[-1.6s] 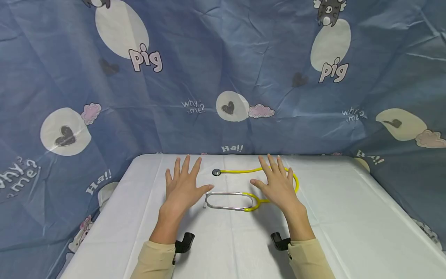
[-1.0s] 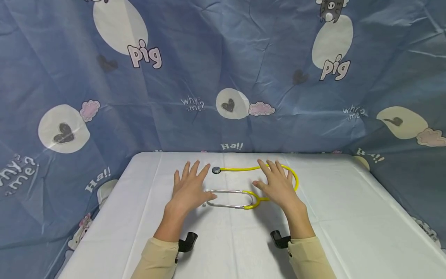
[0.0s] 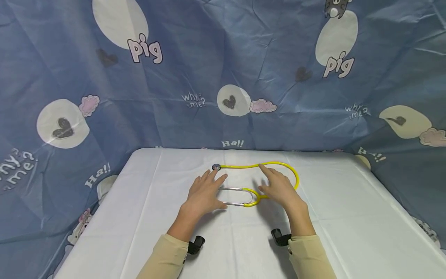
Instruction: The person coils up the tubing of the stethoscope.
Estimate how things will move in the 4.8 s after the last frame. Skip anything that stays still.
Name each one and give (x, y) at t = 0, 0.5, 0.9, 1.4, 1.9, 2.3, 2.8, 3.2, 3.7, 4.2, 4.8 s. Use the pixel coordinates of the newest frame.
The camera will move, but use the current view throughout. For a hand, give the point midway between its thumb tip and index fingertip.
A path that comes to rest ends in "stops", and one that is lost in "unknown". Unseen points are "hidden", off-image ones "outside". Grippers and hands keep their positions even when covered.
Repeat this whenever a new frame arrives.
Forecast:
left hand: (222, 190) (222, 194) (222, 196) (222, 199) (221, 201) (223, 200) (221, 200) (221, 201) (225, 202) (227, 202) (225, 198)
right hand: (255, 175) (257, 184) (259, 191) (261, 197) (262, 198) (263, 194) (262, 194) (262, 194) stops

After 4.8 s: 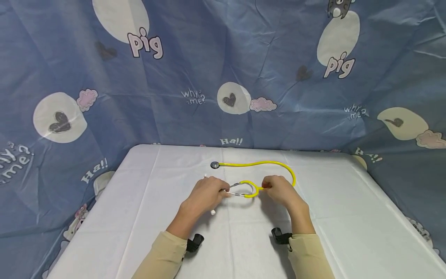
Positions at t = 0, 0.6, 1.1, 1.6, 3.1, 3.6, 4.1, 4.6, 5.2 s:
yellow stethoscope: (256, 189) (252, 176) (247, 174) (241, 175) (237, 173) (237, 174) (239, 195) (244, 200) (252, 202)
left hand: (224, 197) (222, 184) (222, 180) (220, 180) (219, 186) (219, 188) (225, 197) (229, 201) (237, 204)
right hand: (259, 189) (256, 187) (243, 191) (235, 195) (228, 193) (229, 191) (231, 189) (237, 189) (246, 186)

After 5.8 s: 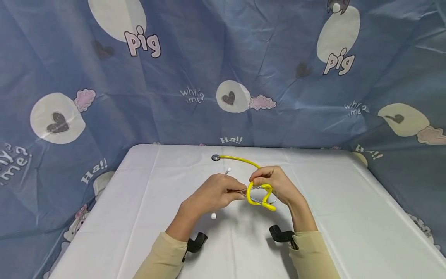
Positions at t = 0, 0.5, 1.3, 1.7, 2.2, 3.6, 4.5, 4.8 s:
yellow stethoscope: (252, 194) (250, 180) (238, 166) (234, 164) (235, 167) (235, 175) (249, 188) (252, 191)
left hand: (240, 198) (236, 185) (225, 169) (222, 168) (223, 173) (224, 180) (239, 194) (241, 197)
right hand: (246, 180) (244, 177) (235, 182) (232, 185) (240, 187) (241, 182) (243, 177) (245, 180)

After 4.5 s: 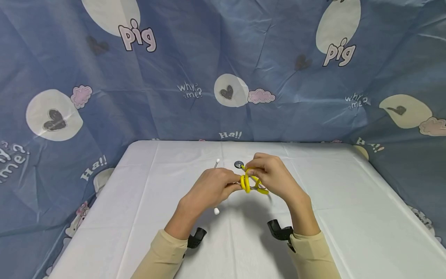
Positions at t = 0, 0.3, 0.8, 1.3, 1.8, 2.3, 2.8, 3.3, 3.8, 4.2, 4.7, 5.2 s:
yellow stethoscope: (247, 184) (249, 187) (252, 188) (253, 189) (253, 182) (247, 170) (241, 165) (232, 159) (231, 160) (230, 161) (229, 164) (231, 170)
left hand: (237, 189) (239, 192) (242, 194) (246, 194) (245, 185) (238, 172) (231, 166) (221, 160) (220, 164) (219, 165) (219, 169) (221, 178)
right hand: (241, 173) (243, 176) (247, 174) (248, 175) (246, 173) (242, 175) (239, 172) (230, 172) (234, 178) (236, 181) (236, 177) (236, 176)

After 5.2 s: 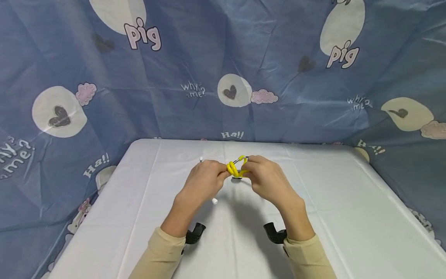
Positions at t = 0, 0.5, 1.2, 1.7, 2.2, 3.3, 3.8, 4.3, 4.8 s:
yellow stethoscope: (234, 170) (241, 181) (245, 186) (246, 188) (250, 187) (252, 176) (247, 166) (232, 153) (227, 155)
left hand: (224, 177) (231, 186) (235, 190) (237, 196) (241, 192) (244, 180) (237, 170) (222, 159) (215, 161)
right hand: (239, 175) (241, 178) (242, 180) (244, 179) (249, 176) (255, 170) (244, 164) (237, 168) (235, 173)

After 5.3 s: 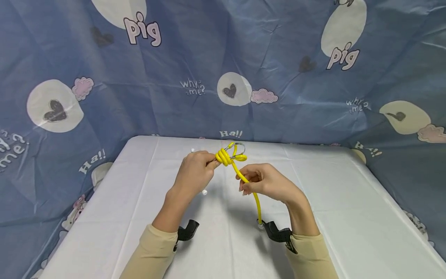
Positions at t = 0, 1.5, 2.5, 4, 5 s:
yellow stethoscope: (226, 157) (251, 181) (262, 191) (244, 158) (220, 146)
left hand: (215, 163) (238, 185) (248, 194) (232, 163) (209, 154)
right hand: (236, 184) (252, 171) (260, 177) (245, 160) (231, 166)

